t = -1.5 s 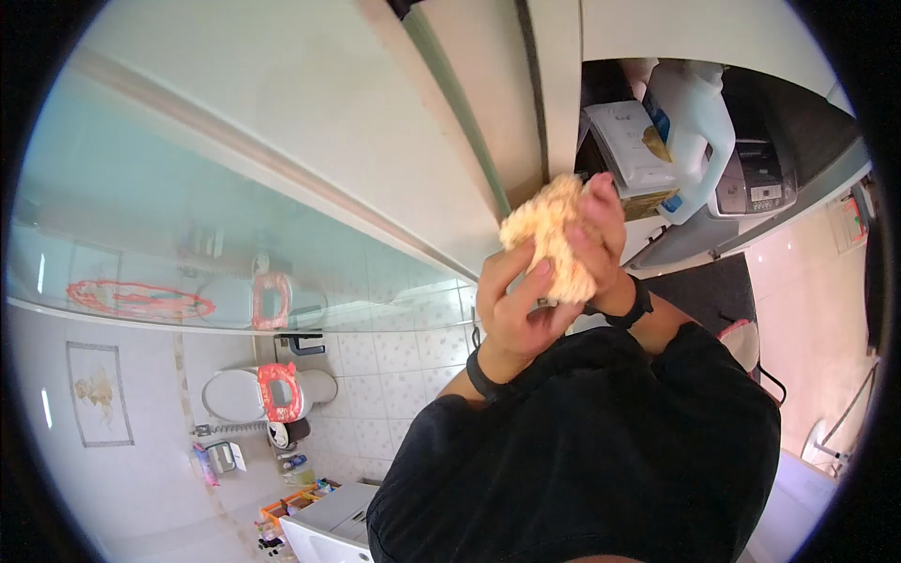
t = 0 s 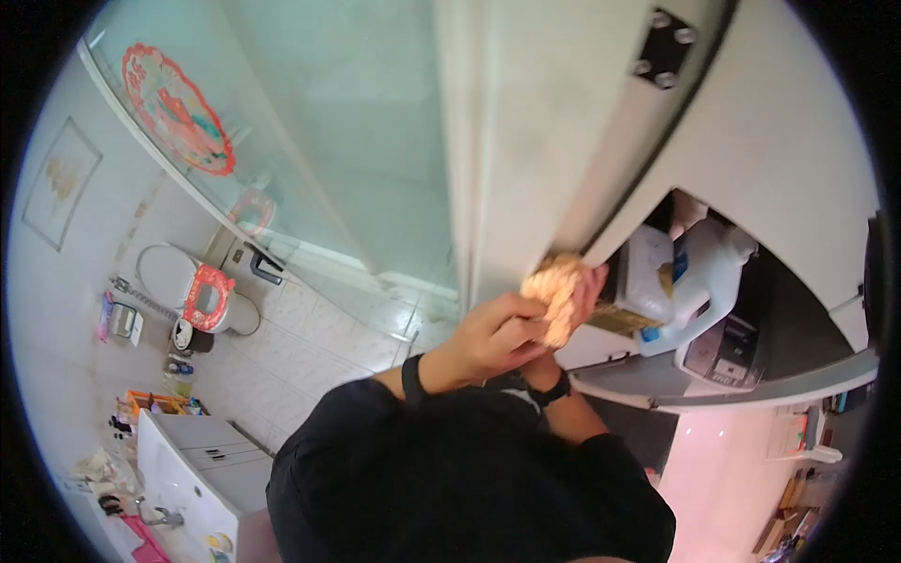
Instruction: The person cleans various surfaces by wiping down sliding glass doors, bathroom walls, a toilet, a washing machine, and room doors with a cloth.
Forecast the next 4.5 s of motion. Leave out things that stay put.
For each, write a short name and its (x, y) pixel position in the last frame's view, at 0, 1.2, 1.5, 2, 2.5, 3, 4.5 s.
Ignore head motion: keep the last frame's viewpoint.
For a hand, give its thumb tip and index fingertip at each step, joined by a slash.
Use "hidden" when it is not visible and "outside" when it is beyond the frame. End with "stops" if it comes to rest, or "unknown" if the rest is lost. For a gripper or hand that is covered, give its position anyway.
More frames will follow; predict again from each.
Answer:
fluffy orange cloth: (556, 294) (374, 258) (387, 283) (372, 288) (426, 323) (449, 333) (304, 255)
left hand: (544, 336)/(541, 327) (359, 278)/(354, 248) (367, 311)/(368, 280) (361, 309)/(354, 276) (422, 343)/(411, 308) (436, 344)/(439, 322) (290, 261)/(291, 242)
right hand: (529, 293)/(578, 283) (362, 257)/(366, 248) (385, 280)/(388, 273) (355, 294)/(348, 274) (399, 335)/(403, 336) (433, 340)/(439, 336) (303, 262)/(313, 250)

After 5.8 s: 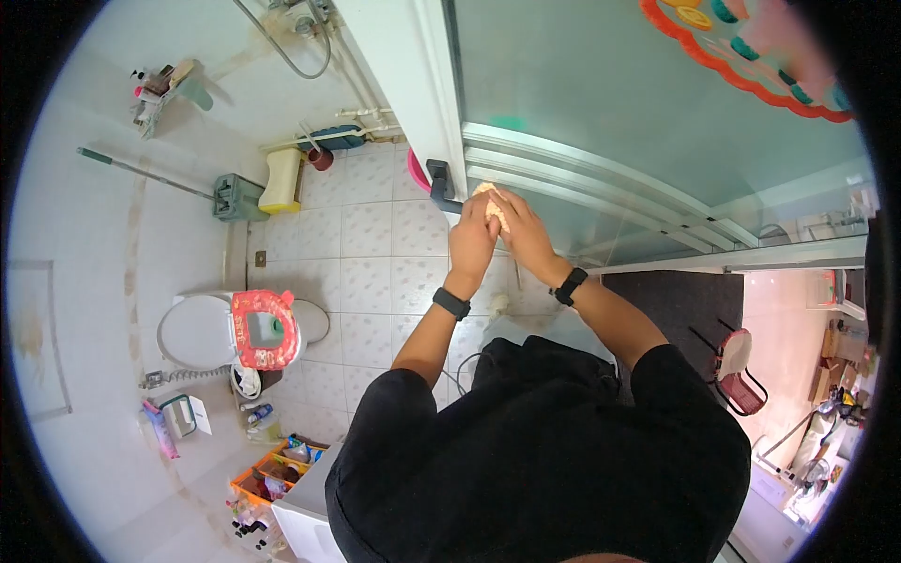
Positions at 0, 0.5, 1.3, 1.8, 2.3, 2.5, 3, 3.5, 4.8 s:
fluffy orange cloth: (491, 205) (499, 227) (505, 318) (333, 369) (347, 339) (320, 331) (396, 308) (302, 228) outside
left hand: (495, 217)/(488, 194) (481, 244)/(476, 224) (496, 336)/(506, 314) (350, 412)/(316, 367) (353, 361)/(333, 329) (332, 345)/(302, 313) (402, 325)/(409, 305) (301, 238)/(312, 231) outside
right hand: (501, 223)/(495, 193) (484, 242)/(472, 208) (506, 337)/(510, 296) (325, 383)/(311, 385) (348, 350)/(333, 344) (323, 346)/(304, 337) (384, 316)/(392, 288) (294, 241)/(294, 214) outside

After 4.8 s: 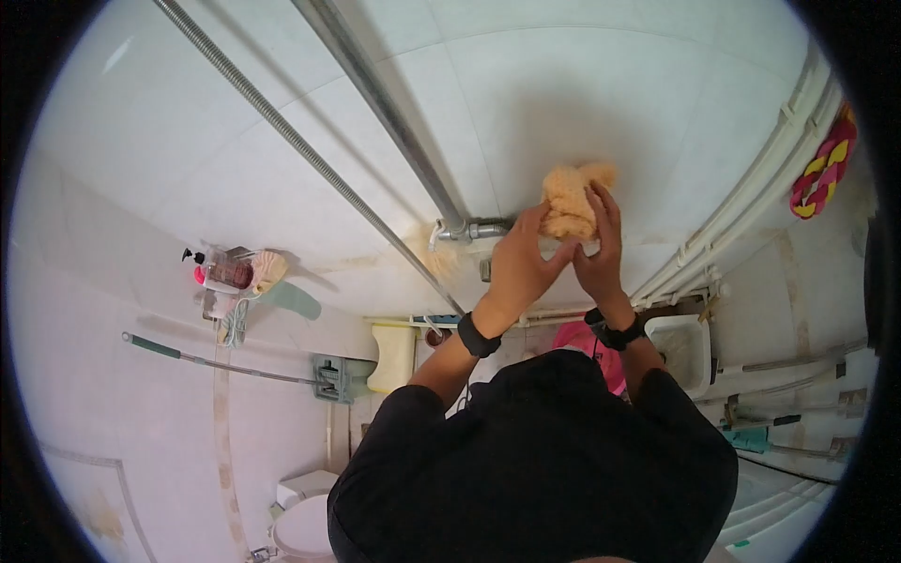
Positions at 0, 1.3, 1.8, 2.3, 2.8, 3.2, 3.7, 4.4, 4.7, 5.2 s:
fluffy orange cloth: (573, 200) (666, 144) (621, 195) (493, 178) (615, 196) (585, 160) (521, 198) (609, 206) (569, 199) (413, 169)
left hand: (570, 241)/(547, 208) (653, 165)/(647, 141) (610, 210)/(601, 199) (481, 200)/(472, 186) (596, 210)/(592, 192) (566, 182)/(555, 158) (505, 214)/(502, 196) (595, 217)/(589, 198) (561, 222)/(550, 198) (424, 205)/(391, 183)
right hand: (569, 232)/(588, 188) (655, 150)/(671, 137) (612, 203)/(624, 186) (500, 202)/(495, 161) (610, 200)/(619, 184) (578, 173)/(589, 143) (518, 217)/(522, 185) (609, 207)/(612, 200) (570, 208)/(575, 194) (394, 203)/(415, 135)

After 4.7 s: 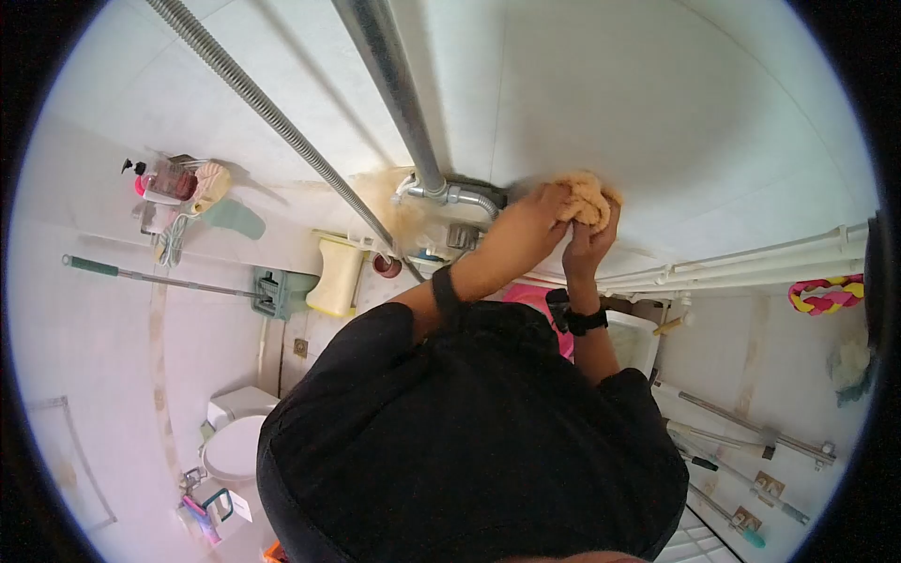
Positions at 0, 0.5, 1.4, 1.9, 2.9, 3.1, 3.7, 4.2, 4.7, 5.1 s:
fluffy orange cloth: (583, 200) (394, 124) (390, 131) (384, 177) (221, 142) (241, 130) (236, 162) (281, 166) (193, 133) (247, 157)
left hand: (565, 225)/(561, 192) (398, 181)/(358, 133) (390, 181)/(360, 127) (367, 243)/(368, 183) (218, 162)/(211, 141) (237, 151)/(226, 123) (238, 175)/(235, 163) (272, 176)/(272, 159) (195, 152)/(179, 133) (238, 168)/(233, 160)
right hand: (581, 211)/(590, 195) (353, 172)/(412, 74) (365, 154)/(401, 107) (372, 190)/(404, 171) (220, 164)/(230, 127) (234, 151)/(248, 121) (224, 178)/(230, 157) (279, 177)/(289, 164) (191, 153)/(199, 127) (249, 170)/(261, 158)

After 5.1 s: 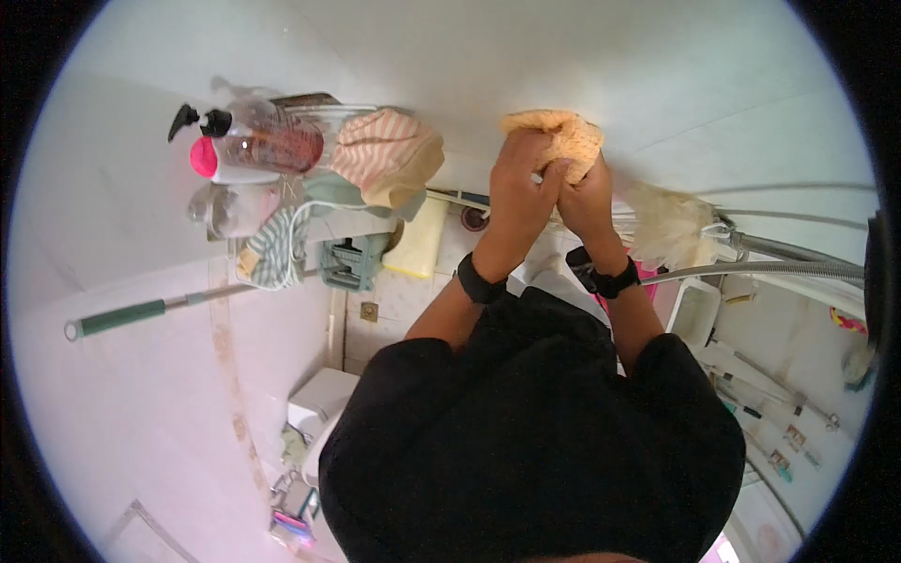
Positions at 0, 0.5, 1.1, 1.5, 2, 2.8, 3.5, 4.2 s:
fluffy orange cloth: (562, 141) (595, 234) (489, 350) (355, 417) (224, 444) (163, 422) (159, 381) (157, 428)
left hand: (566, 161)/(552, 143) (601, 254)/(592, 229) (509, 379)/(470, 346) (367, 429)/(341, 413) (242, 452)/(215, 451) (177, 428)/(164, 436) (177, 394)/(158, 392) (166, 432)/(162, 443)
right hand: (548, 157)/(553, 139) (592, 242)/(591, 223) (499, 360)/(486, 346) (363, 430)/(354, 417) (247, 452)/(217, 447) (183, 427)/(170, 439) (183, 399)/(162, 392) (176, 433)/(159, 444)

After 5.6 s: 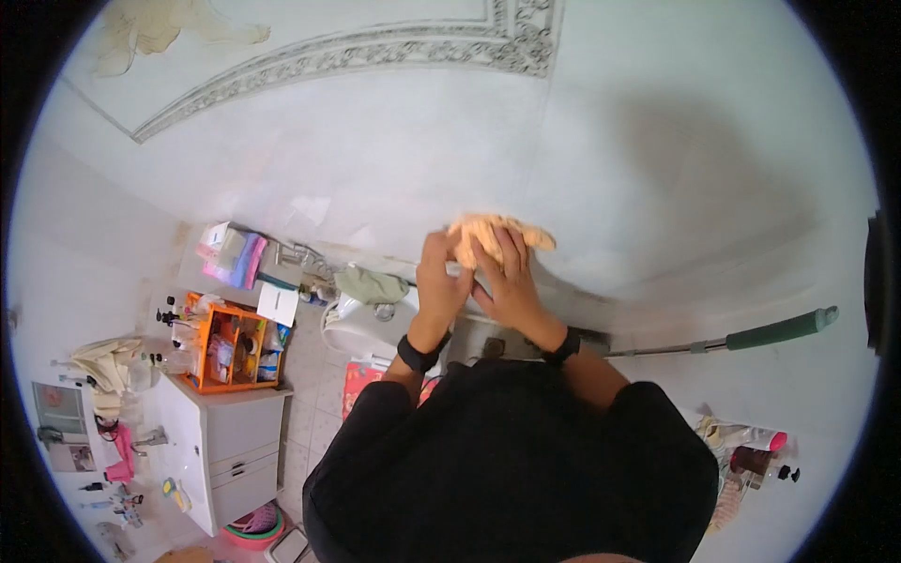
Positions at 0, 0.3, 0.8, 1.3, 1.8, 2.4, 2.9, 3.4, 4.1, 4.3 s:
fluffy orange cloth: (493, 239) (503, 183) (521, 242) (421, 240) (370, 326) (372, 377) (372, 437) (380, 457) (373, 429) (386, 426)
white toilet lid: (362, 342) (362, 342) (362, 342) (362, 342) (349, 339) (355, 370) (368, 405) (379, 411) (371, 414) (371, 414)
left hand: (468, 259)/(458, 234) (470, 214)/(462, 180) (487, 267)/(490, 241) (401, 264)/(392, 243) (373, 338)/(365, 325) (379, 383)/(367, 374) (378, 440)/(368, 436) (380, 461)/(379, 462) (379, 435)/(375, 435) (389, 433)/(383, 431)
right hand: (472, 280)/(468, 241) (475, 239)/(476, 191) (501, 270)/(522, 237) (414, 274)/(406, 240) (376, 348)/(373, 318) (382, 390)/(371, 366) (380, 445)/(369, 427) (382, 462)/(373, 450) (379, 435)/(366, 427) (391, 434)/(382, 423)

